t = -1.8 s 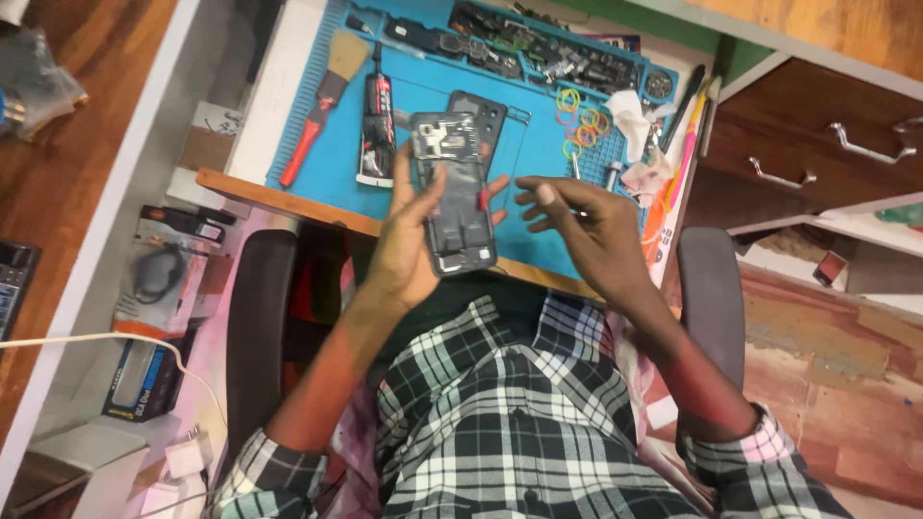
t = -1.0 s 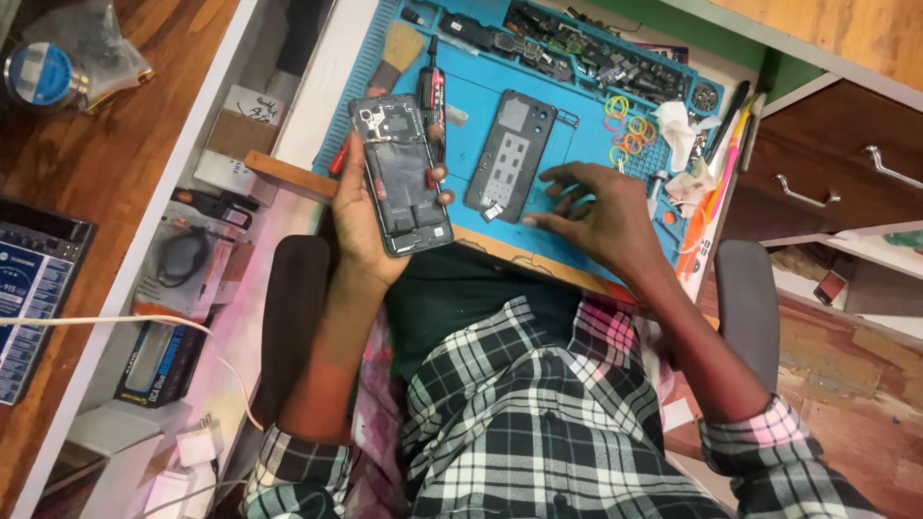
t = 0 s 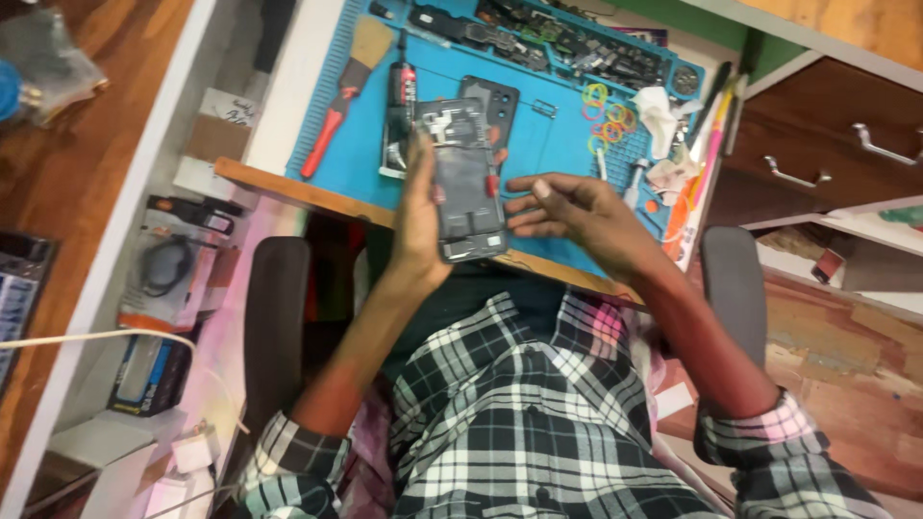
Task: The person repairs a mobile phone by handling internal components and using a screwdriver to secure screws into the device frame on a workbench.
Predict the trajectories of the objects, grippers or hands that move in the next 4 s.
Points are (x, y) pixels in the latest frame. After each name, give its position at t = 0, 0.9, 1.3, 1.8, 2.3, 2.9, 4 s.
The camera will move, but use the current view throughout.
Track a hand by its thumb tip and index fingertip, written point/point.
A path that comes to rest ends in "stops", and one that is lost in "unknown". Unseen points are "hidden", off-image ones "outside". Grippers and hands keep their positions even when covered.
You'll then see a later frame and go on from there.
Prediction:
opened phone body with exposed battery: (461, 179) (564, 193) (562, 191) (556, 204) stops
silver precision screwdriver: (633, 187) (633, 187) (633, 187) (633, 187) (639, 222) (535, 138) (516, 162)
left hand: (419, 139)/(461, 117) (536, 225)/(532, 187) (535, 221)/(530, 186) (512, 180)/(527, 167) (411, 137)/(424, 119) (459, 190)/(452, 154) (468, 201)/(464, 198)
right hand: (542, 191)/(515, 193) (577, 220)/(591, 205) (576, 219)/(589, 206) (750, 136)/(748, 134) (644, 193)/(646, 205) (537, 132)/(570, 69) (510, 166)/(525, 98)

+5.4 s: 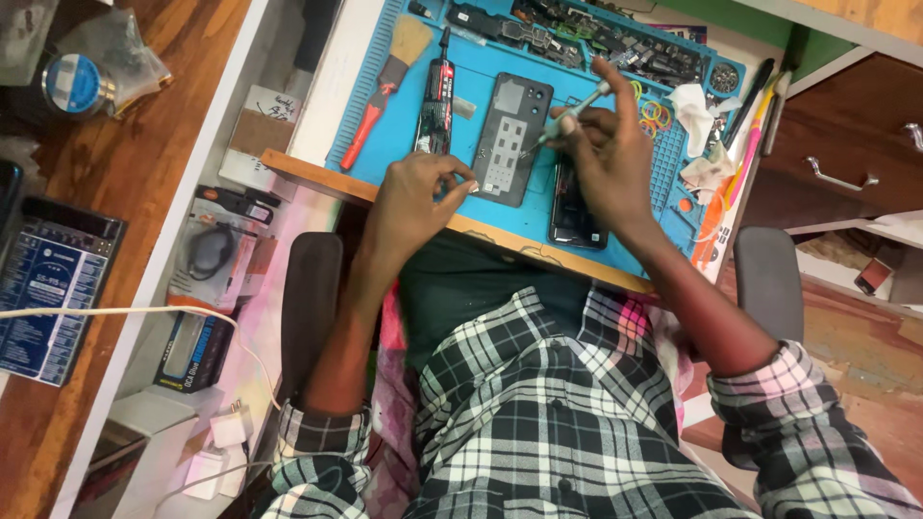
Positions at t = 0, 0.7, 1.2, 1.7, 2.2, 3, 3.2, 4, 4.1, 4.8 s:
silver precision screwdriver: (565, 121) (549, 131) (562, 123) (558, 125) (551, 127) (552, 129) (553, 128) (554, 128) (555, 128) (659, 183)
left hand: (471, 185)/(468, 176) (511, 171)/(501, 163) (503, 170)/(498, 160) (500, 171)/(498, 159) (498, 172)/(496, 159) (497, 171)/(498, 157) (496, 172)/(497, 158) (499, 172)/(499, 160) (501, 172)/(498, 160) (501, 176)/(501, 169)
right hand: (565, 123)/(597, 62) (550, 129)/(572, 75) (564, 122)/(592, 65) (561, 122)/(594, 61) (551, 133)/(587, 63) (551, 135)/(589, 66) (552, 134)/(589, 65) (552, 137)/(591, 66) (553, 137)/(592, 65) (655, 178)/(699, 128)

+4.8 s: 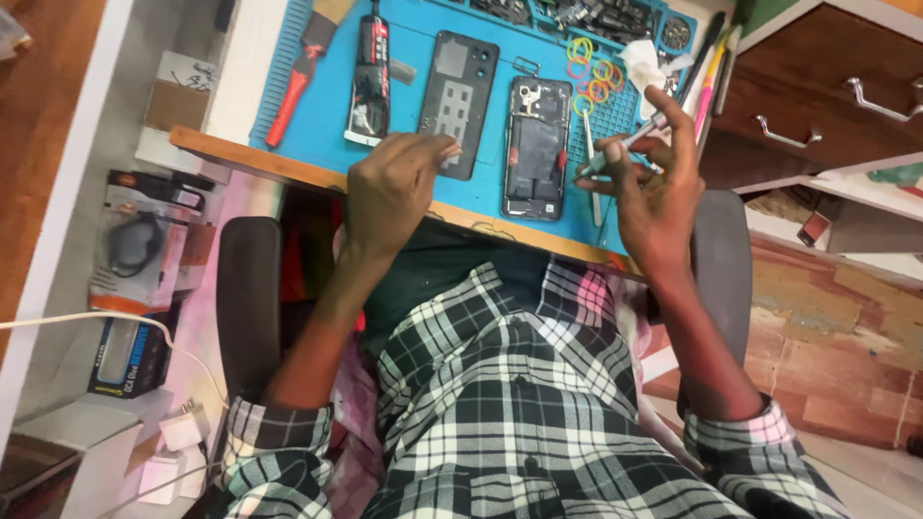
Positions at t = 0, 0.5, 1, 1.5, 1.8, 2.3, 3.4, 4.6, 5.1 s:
silver precision screwdriver: (613, 153) (610, 168) (607, 169) (600, 172) (577, 192) (579, 192) (576, 191) (596, 97) (576, 54)
left hand: (449, 149)/(448, 141) (451, 149)/(450, 141) (451, 151)/(449, 139) (448, 150)/(448, 139) (448, 153)/(446, 141) (447, 152)/(445, 142) (451, 151)/(446, 142) (372, 102)/(383, 97) (378, 104)/(387, 98)
right hand: (611, 147)/(655, 91) (605, 167)/(648, 110) (605, 168)/(648, 111) (593, 175)/(623, 122) (582, 198)/(576, 158) (579, 209)/(578, 165) (572, 206)/(576, 165) (553, 90)/(562, 82) (511, 57)/(538, 51)

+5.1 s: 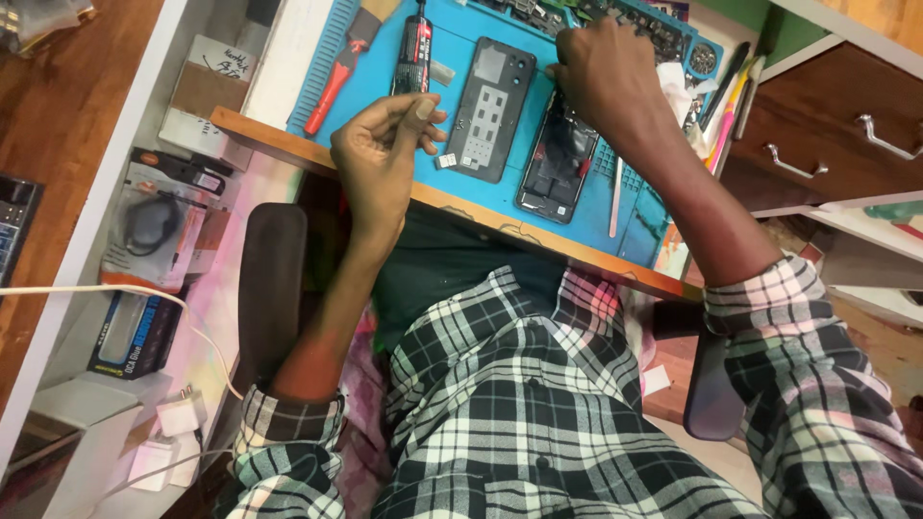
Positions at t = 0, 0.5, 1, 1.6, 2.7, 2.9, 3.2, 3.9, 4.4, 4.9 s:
silver precision screwdriver: (617, 72) (600, 33) (602, 17) hidden (576, 155) (577, 153) (572, 153) (605, 147) (613, 159) (608, 153)
left hand: (428, 103)/(435, 98) (427, 106)/(435, 102) (432, 106)/(438, 101) (441, 110)/(445, 102) (508, 176)/(514, 162) (506, 180)/(516, 164) (503, 187)/(510, 167) (501, 180)/(507, 164) (468, 136)/(475, 134) (458, 129)/(465, 127)
right hand: (549, 69)/(575, 66) (572, 27)/(575, 28) (573, 5)/outside (552, 233)/(570, 134) (597, 140)/(586, 115) (597, 142)/(607, 101) (568, 157)/(628, 93) (608, 146)/(671, 90) (608, 160)/(651, 108) (590, 160)/(637, 99)

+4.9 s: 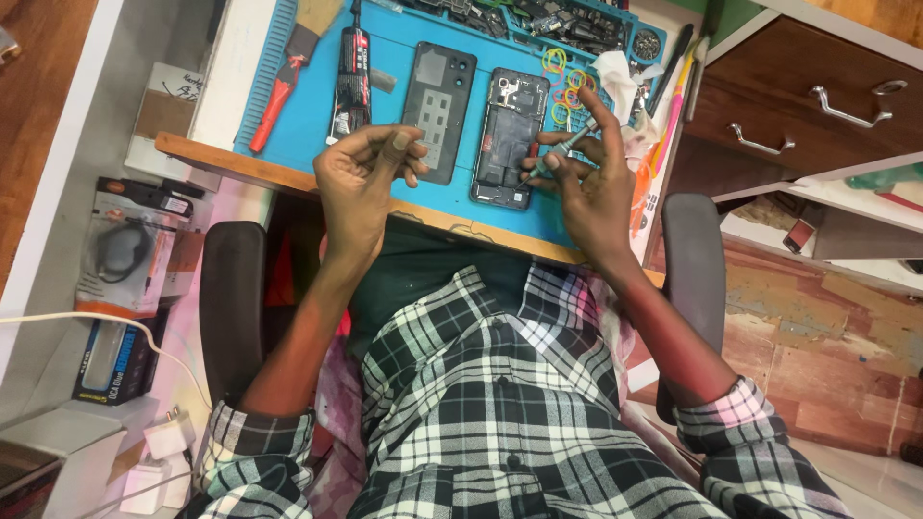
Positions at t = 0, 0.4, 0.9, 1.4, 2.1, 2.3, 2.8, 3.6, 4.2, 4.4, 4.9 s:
silver precision screwdriver: (564, 147) (561, 148) (558, 147) (543, 162) (536, 172) (541, 170) (535, 173) (549, 140) (496, 127) (498, 126) (535, 126)
left hand: (406, 136)/(417, 134) (412, 139)/(422, 135) (418, 142)/(428, 142) (420, 144)/(428, 142) (419, 145)/(428, 142) (421, 144)/(429, 142) (422, 146)/(430, 143) (440, 164)/(449, 151) (445, 171)/(453, 155) stops
right hand: (548, 156)/(587, 91) (548, 156)/(586, 90) (546, 155)/(584, 88) (541, 174)/(538, 126) (552, 185)/(524, 152) (550, 189)/(536, 144) (543, 189)/(525, 151) (543, 147)/(598, 82) (482, 143)/(538, 71) (484, 141)/(540, 69) (525, 139)/(581, 72)

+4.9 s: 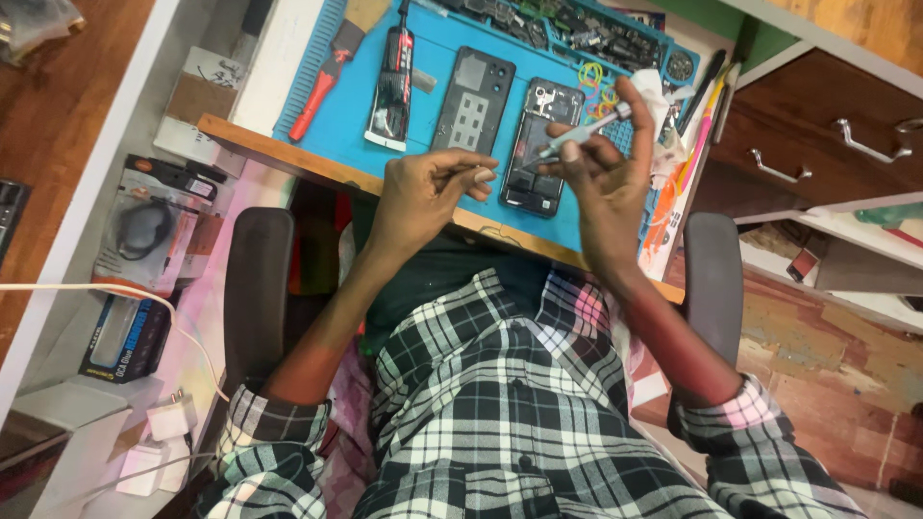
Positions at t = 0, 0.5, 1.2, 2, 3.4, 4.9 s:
silver precision screwdriver: (575, 136) (590, 171) (585, 173) (571, 187) (577, 165) (552, 135)
right hand: (566, 147)/(625, 87) (578, 181)/(620, 131) (568, 187)/(618, 127) (556, 207)/(569, 160) (560, 180)/(616, 126) (542, 146)/(599, 86)

